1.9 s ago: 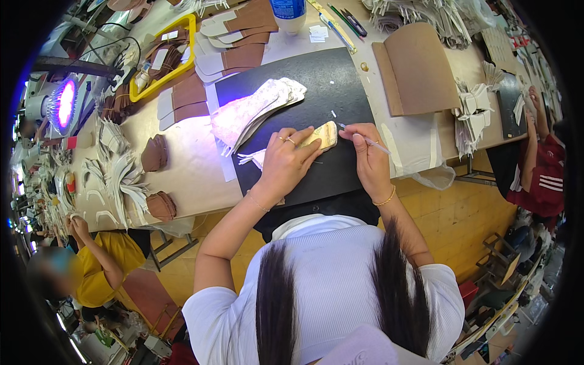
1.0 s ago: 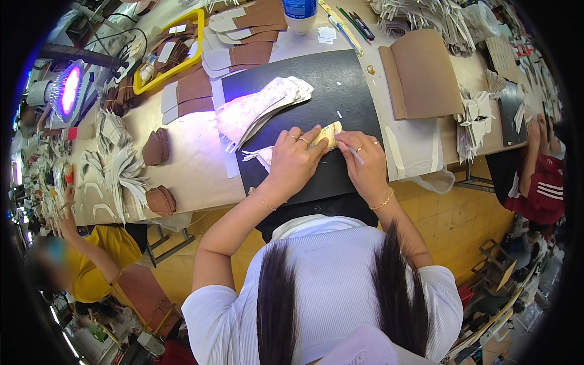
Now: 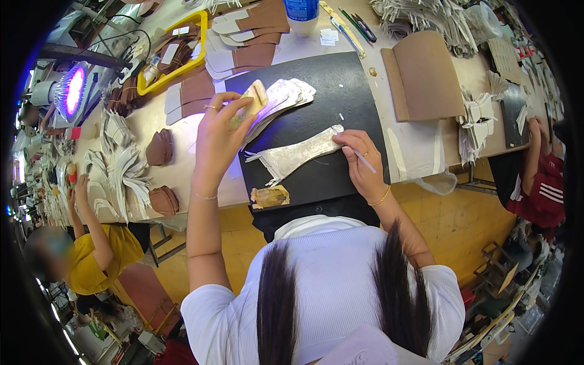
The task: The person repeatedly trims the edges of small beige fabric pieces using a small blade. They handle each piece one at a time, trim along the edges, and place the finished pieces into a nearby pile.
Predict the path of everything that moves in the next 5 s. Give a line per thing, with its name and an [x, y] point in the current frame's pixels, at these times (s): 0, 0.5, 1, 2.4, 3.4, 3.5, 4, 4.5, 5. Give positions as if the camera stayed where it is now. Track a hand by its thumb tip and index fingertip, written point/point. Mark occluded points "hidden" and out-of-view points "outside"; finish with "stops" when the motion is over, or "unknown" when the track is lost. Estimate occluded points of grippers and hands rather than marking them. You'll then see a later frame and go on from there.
yellow pattern template: [250, 102] [316, 138] [325, 140] [298, 127] [218, 116] [230, 110] [313, 133] [320, 141] [323, 141]
thin pen-like blade tool: [359, 154] [369, 142] [370, 141] [361, 153] [296, 146] [298, 148] [384, 145] [380, 148] [360, 144]
left hand: [254, 119]/[248, 101] [316, 156]/[317, 143] [325, 157]/[327, 146] [297, 147]/[294, 130] [223, 131]/[217, 116] [236, 126]/[230, 112] [312, 148]/[313, 137] [318, 156]/[318, 146] [319, 156]/[321, 146]
right hand: [339, 147]/[337, 138] [356, 138]/[351, 132] [359, 136]/[353, 130] [343, 143]/[341, 138] [289, 158]/[289, 152] [291, 161]/[291, 156] [371, 123]/[364, 115] [364, 126]/[359, 113] [339, 137]/[340, 138]

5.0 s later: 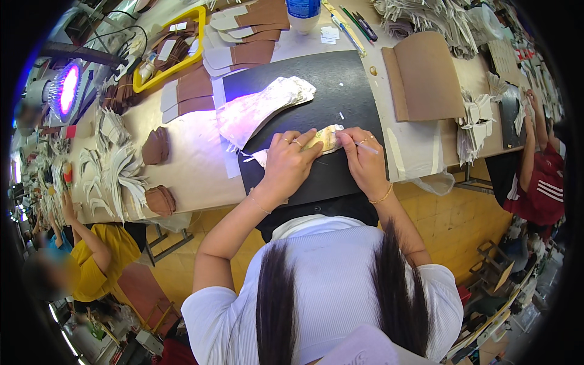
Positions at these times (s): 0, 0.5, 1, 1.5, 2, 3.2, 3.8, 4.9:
yellow pattern template: [322, 141] [323, 141] [278, 129] [271, 95] [324, 140] [325, 140] [291, 136] [324, 141]
thin pen-like blade tool: [360, 144] [361, 162] [360, 146] [372, 145] [374, 142] [353, 156] [353, 156] [367, 147]
left hand: [318, 156]/[320, 145] [319, 155]/[320, 147] [276, 149]/[272, 136] [277, 114]/[273, 100] [322, 155]/[323, 145] [324, 154]/[324, 145] [290, 154]/[288, 141] [318, 159]/[320, 148]
right hand: [339, 137]/[340, 137] [338, 151]/[340, 146] [348, 138]/[343, 134] [360, 136]/[353, 132] [363, 134]/[355, 129] [334, 152]/[338, 148] [340, 148]/[335, 138] [353, 141]/[349, 133]

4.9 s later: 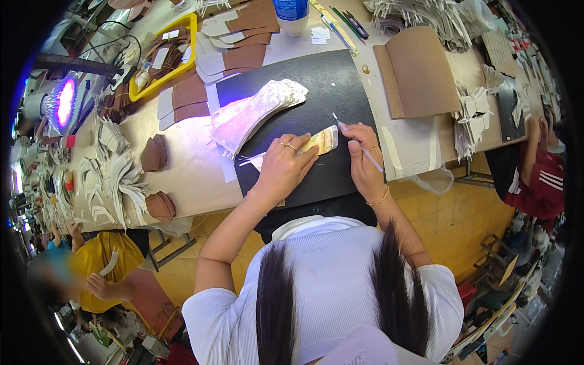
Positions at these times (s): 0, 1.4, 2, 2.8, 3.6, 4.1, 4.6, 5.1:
yellow pattern template: [318, 142] [270, 131] [303, 138] [321, 144] [319, 141] [298, 139] [235, 150] [267, 104]
thin pen-like blade tool: [361, 146] [355, 151] [364, 144] [360, 149] [359, 149] [357, 148] [294, 158] [332, 160]
thin layer of beige fabric pieces: [293, 154] [293, 154] [293, 154] [293, 154] [293, 154] [291, 149] [279, 157] [290, 165]
left hand: [313, 160]/[315, 149] [269, 147]/[266, 125] [302, 154]/[303, 142] [316, 160]/[318, 148] [316, 157]/[317, 145] [296, 155]/[294, 137] [245, 165]/[239, 141] [269, 125]/[265, 111]
right hand: [347, 140]/[343, 133] [341, 142]/[336, 138] [354, 137]/[345, 135] [346, 140]/[342, 138] [346, 142]/[342, 137] [343, 140]/[340, 131] [290, 161]/[284, 153] [318, 160]/[312, 148]

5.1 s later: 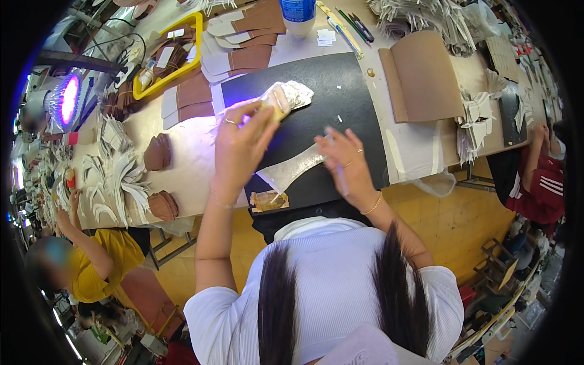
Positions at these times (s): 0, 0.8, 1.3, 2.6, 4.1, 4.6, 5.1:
yellow pattern template: [271, 106] [318, 151] [319, 151] [261, 96] [302, 163] stops
thin pen-like blade tool: [336, 162] [362, 147] [352, 158] [344, 121] stops
left hand: [273, 127]/[269, 113] [318, 167]/[318, 155] [317, 166]/[318, 154] [264, 116]/[261, 103] [269, 150]/[289, 143] [279, 122]/[263, 92] [271, 123]/[264, 93]
right hand: [322, 162]/[316, 151] [349, 141]/[345, 130] [333, 149]/[333, 147] [368, 69]/[373, 67] [357, 139]/[339, 150] [337, 100]/[327, 90] [333, 54]/[322, 45]

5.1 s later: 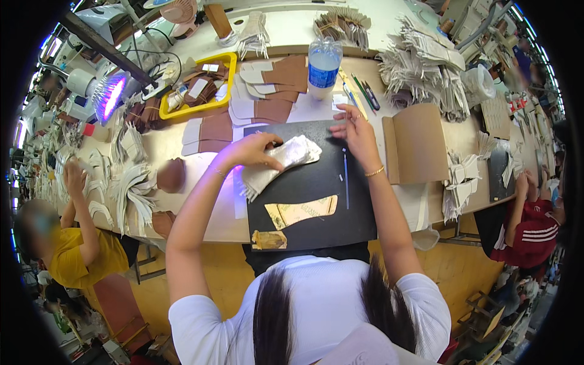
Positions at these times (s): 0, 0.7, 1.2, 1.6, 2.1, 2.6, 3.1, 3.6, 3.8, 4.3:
stack of beige fabric pieces: [277, 162] [288, 173] [277, 181] [271, 159] [310, 116] [288, 168] [283, 184] [268, 44] [285, 16] [282, 29]
rubber band: hidden [337, 138] [317, 150] [296, 162] [292, 169] [289, 176] [285, 183] [286, 42] [287, 18] hidden
left hand: [282, 172]/[279, 143] [279, 190]/[282, 160] [284, 175]/[280, 141] [265, 187]/[268, 142] [323, 145]/[297, 117] [293, 181]/[304, 162] [287, 198]/[284, 157] [272, 149]/[247, 124] [296, 163]/[285, 136] [297, 160]/[292, 141]
right hand: [344, 118]/[337, 108] [322, 147]/[328, 129] [292, 180]/[276, 139] [302, 181]/[301, 155] [382, 130]/[375, 108] [305, 183]/[323, 125] [304, 197]/[298, 155] [288, 67]/[289, 63] [287, 22]/[290, 26] [288, 29]/[297, 30]

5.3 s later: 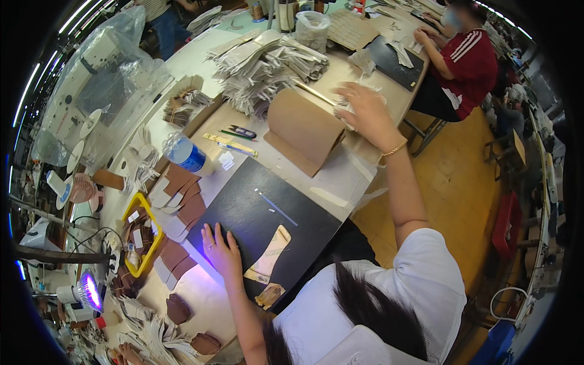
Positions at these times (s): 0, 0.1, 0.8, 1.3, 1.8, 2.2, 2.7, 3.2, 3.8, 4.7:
banded bundle of beige fabric pieces: [363, 111] [372, 118] [375, 122] [376, 117] [393, 122] [397, 113] [266, 211] [259, 232] [283, 282] [254, 251]
rubber band: hidden hidden hidden hidden hidden [393, 100] [260, 203] [260, 226] [261, 202] [263, 173]
right hand: [338, 120]/[333, 96] [371, 135]/[373, 104] [379, 121]/[386, 111] [371, 131]/[381, 115] [395, 123]/[399, 122] [408, 148]/[404, 133] [276, 207]/[266, 190] [268, 225]/[269, 219] [293, 126]/[292, 127] [246, 221]/[246, 210]

